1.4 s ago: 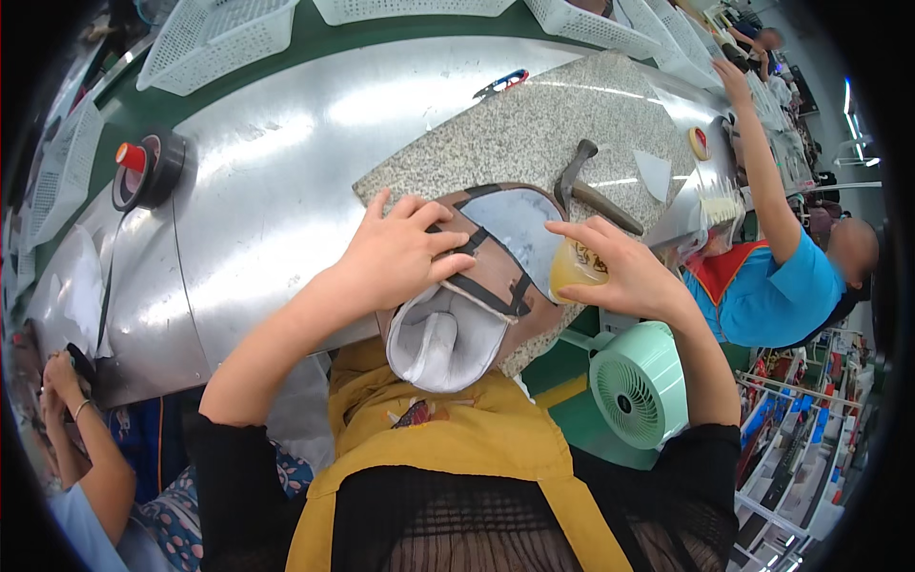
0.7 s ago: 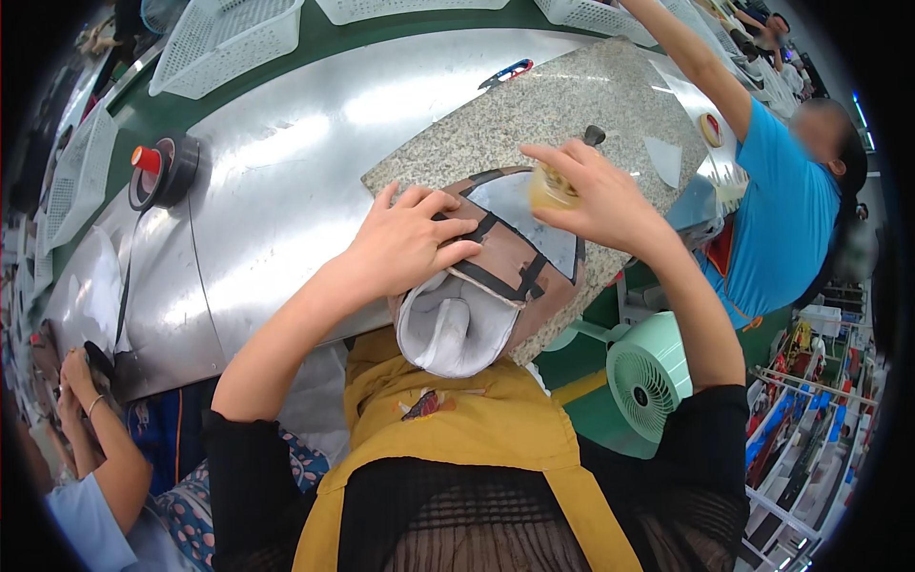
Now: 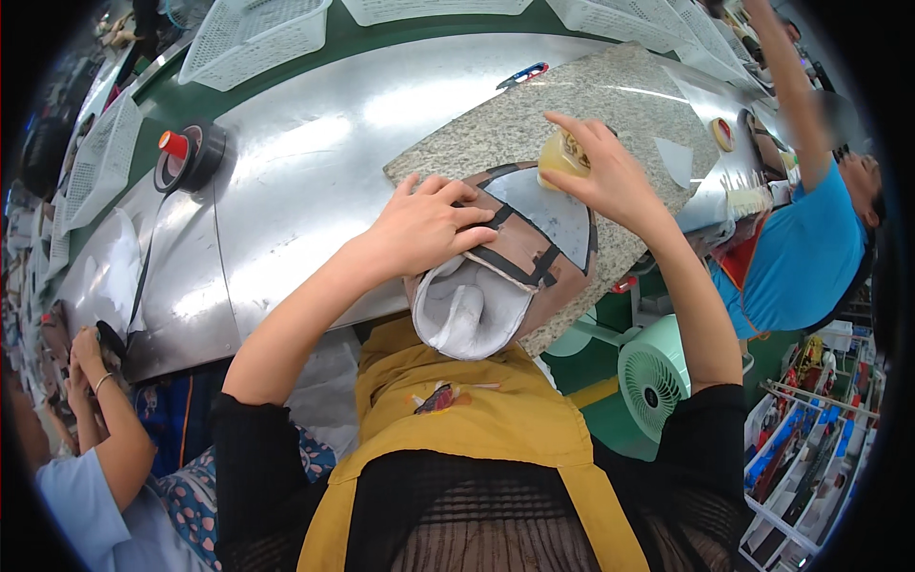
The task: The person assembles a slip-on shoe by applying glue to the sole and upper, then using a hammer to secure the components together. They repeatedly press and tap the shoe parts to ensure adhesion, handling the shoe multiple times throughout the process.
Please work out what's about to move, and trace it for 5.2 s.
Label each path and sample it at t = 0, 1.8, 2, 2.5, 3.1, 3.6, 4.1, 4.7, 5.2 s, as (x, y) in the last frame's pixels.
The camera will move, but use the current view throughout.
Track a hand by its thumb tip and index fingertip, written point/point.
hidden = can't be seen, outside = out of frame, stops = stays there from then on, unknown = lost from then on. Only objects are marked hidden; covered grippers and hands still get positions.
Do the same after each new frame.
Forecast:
brown shoe upper: (503, 257) (512, 254) (505, 256) (496, 262) (505, 250) (433, 144) (434, 114) (451, 116) (463, 165)
yellow glue bottle: (565, 157) (685, 156) (695, 160) stops
left hand: (486, 235)/(484, 216) (470, 233)/(479, 210) (475, 226)/(480, 201) (385, 264)/(394, 234) (446, 324)/(455, 296) (328, 86)/(367, 85) (252, 76)/(291, 49) (308, 64)/(358, 41) (433, 290)/(446, 265)
right hand: (554, 175)/(552, 116) (675, 152)/(697, 130) (685, 144)/(707, 119) (618, 219)/(617, 194) (635, 250)/(596, 241) (560, 195)/(561, 143) (587, 129)/(592, 79) (541, 135)/(514, 151) (572, 91)/(529, 86)

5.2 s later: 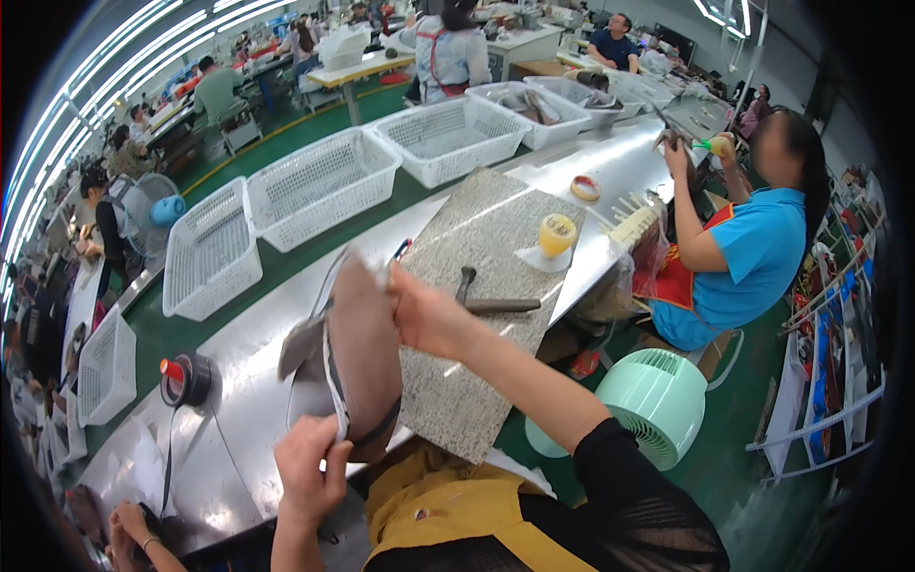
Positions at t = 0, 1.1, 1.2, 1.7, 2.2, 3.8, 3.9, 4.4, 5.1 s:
brown shoe upper: (350, 357) (402, 351) (397, 357) (396, 384) (395, 372) (408, 384) (412, 377) (416, 349) (417, 353)
yellow glue bottle: (556, 235) (556, 235) (556, 235) (556, 235) (556, 235) (556, 235) (556, 235) (556, 235) (585, 230)
left hand: (346, 438)/(341, 421) (279, 399)/(322, 362) (286, 403)/(311, 367) (284, 407)/(324, 385) (323, 404)/(314, 374) (416, 445)/(406, 441) (415, 442)/(406, 438) (408, 398)/(404, 396) (531, 280)/(530, 278)
right hand: (389, 279)/(364, 290) (456, 309)/(427, 305) (452, 316)/(426, 314) (438, 364)/(415, 345) (435, 337)/(418, 328) (428, 393)/(427, 357) (428, 391)/(427, 353) (563, 245)/(571, 215) (576, 228)/(582, 207)

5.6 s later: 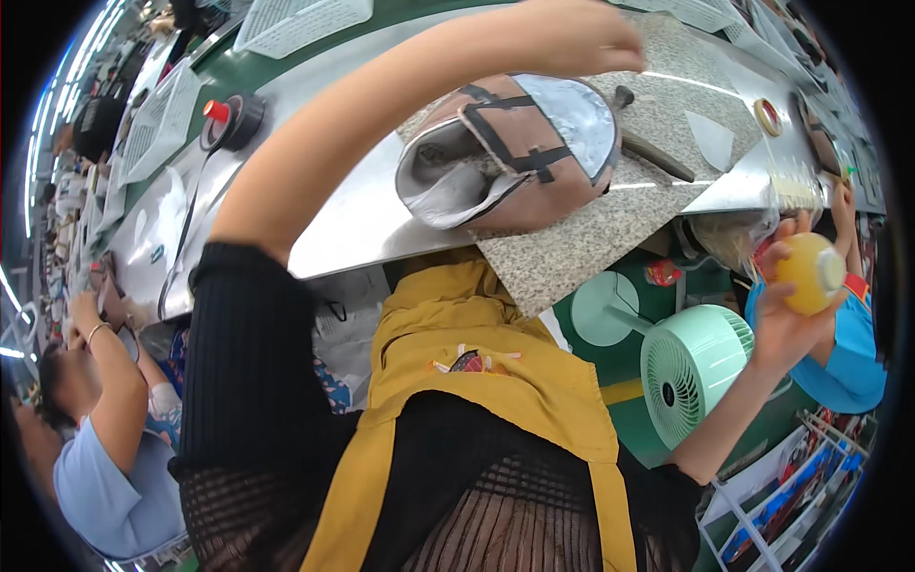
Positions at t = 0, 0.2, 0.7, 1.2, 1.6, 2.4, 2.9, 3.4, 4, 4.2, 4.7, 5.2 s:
brown shoe upper: (515, 154) (515, 154) (539, 155) (525, 165) (525, 165) (533, 170) (526, 168) (544, 155) (456, 166) (471, 236) (557, 414) (590, 410)
yellow glue bottle: (806, 272) (703, 243) (588, 232) (556, 169) (560, 171) (716, 147) (726, 128) stops
left hand: (625, 70)/(628, 62) (429, 213)/(439, 180) (470, 225)/(479, 197) (470, 237)/(480, 215) (456, 235)/(472, 206) (461, 246)/(477, 219) (470, 253)/(483, 226) (503, 245)/(507, 214) (315, 186)/(331, 152) (312, 211)/(354, 178) (599, 395)/(603, 392) (634, 373)/(628, 377)
right hand: (838, 292)/(799, 216) (746, 251)/(707, 195) (555, 268)/(635, 175) (535, 196)/(558, 103) (539, 201)/(573, 105) (711, 150)/(742, 91) (716, 130)/(741, 102) (692, 117)/(694, 83) (625, 136)/(615, 104) (611, 99)/(606, 71) (595, 415)/(591, 388) (634, 415)/(622, 404)

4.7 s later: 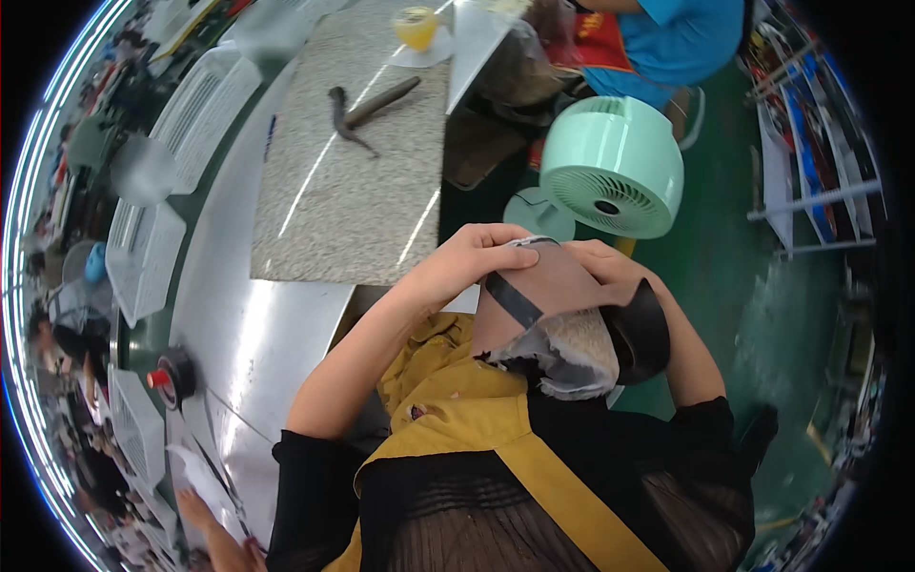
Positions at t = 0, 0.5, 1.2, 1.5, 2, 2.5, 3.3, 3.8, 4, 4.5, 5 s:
brown shoe upper: (565, 315) (604, 285) (611, 287) (624, 287) (560, 281) (474, 319) (468, 259) (464, 255) (467, 254) (461, 256) (460, 264)
cobbler's hammer: (365, 112) (365, 112) (365, 112) (365, 112) (365, 112) (365, 112) (365, 112) (365, 112) (365, 112) (478, 181) (488, 206)
left hand: (535, 260)/(543, 257) (580, 228)/(583, 236) (572, 231)/(577, 238) (593, 222)/(598, 229) (520, 252)/(528, 246) (437, 325)/(431, 307) (424, 261)/(418, 243) (429, 251)/(431, 233) (432, 259)/(437, 233) (426, 262)/(431, 236) (428, 268)/(433, 243)
right hand: (565, 277)/(545, 267) (619, 250)/(603, 256) (630, 250)/(620, 256) (637, 252)/(628, 259) (552, 238)/(549, 243) (496, 291)/(487, 266) (468, 222)/(469, 208) (449, 173)/(428, 152) (385, 108)/(374, 91) (469, 187)/(466, 189) (479, 214)/(457, 204)

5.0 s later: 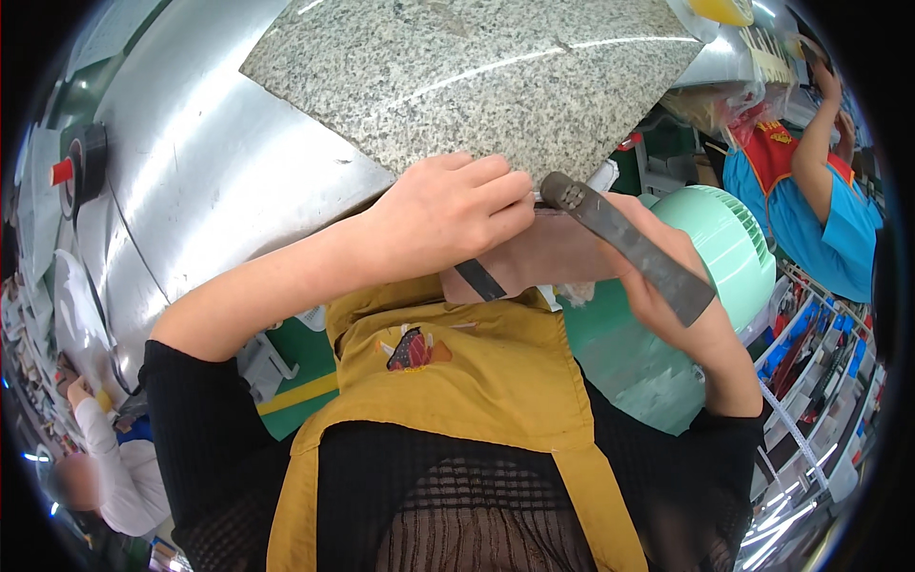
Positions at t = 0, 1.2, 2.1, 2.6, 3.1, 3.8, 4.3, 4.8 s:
brown shoe upper: (532, 255) (521, 241) (521, 241) (523, 243) (515, 241) (523, 241) (525, 243) (517, 240)
cobbler's hammer: (629, 243) (624, 232) (628, 233) (641, 225) (617, 263) (641, 237) (655, 208) (609, 282)
left hand: (488, 220)/(521, 201) (490, 288)/(517, 247) (504, 291)/(514, 256) (508, 288)/(526, 250) (513, 285)/(530, 246) (511, 283)/(533, 241) (511, 282)/(538, 240) (520, 279)/(532, 252)
right hand: (614, 241)/(600, 201) (609, 253)/(588, 207) (599, 257)/(577, 208) (617, 239)/(598, 206) (599, 264)/(586, 227) (603, 270)/(587, 215) (630, 233)/(615, 207) (592, 285)/(590, 242)

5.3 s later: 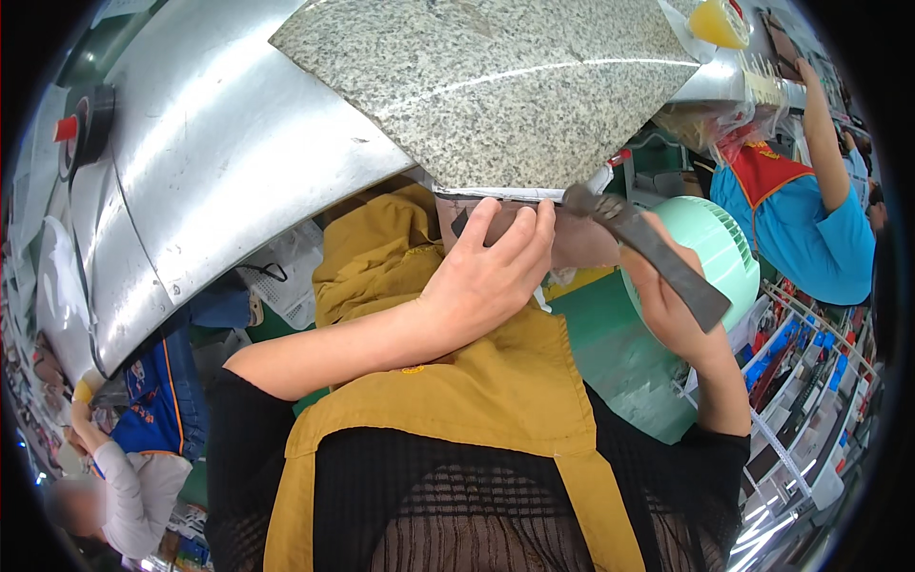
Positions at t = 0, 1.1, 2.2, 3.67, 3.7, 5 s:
brown shoe upper: (529, 233) (529, 234) (518, 235) (343, 125) (337, 122) (229, 305)
cobbler's hammer: (648, 253) (636, 247) (605, 257) (628, 59) (628, 59) hidden
left hand: (521, 265)/(536, 233) (514, 267)/(538, 234) (492, 274)/(517, 243) (133, 114)/(168, 107) (133, 116)/(164, 108) (430, 267)/(436, 251)
right hand: (621, 274)/(613, 218) (613, 249)/(605, 220) (598, 260)/(584, 209) (622, 175)/(594, 90) (603, 164)/(584, 88) (390, 292)/(314, 185)

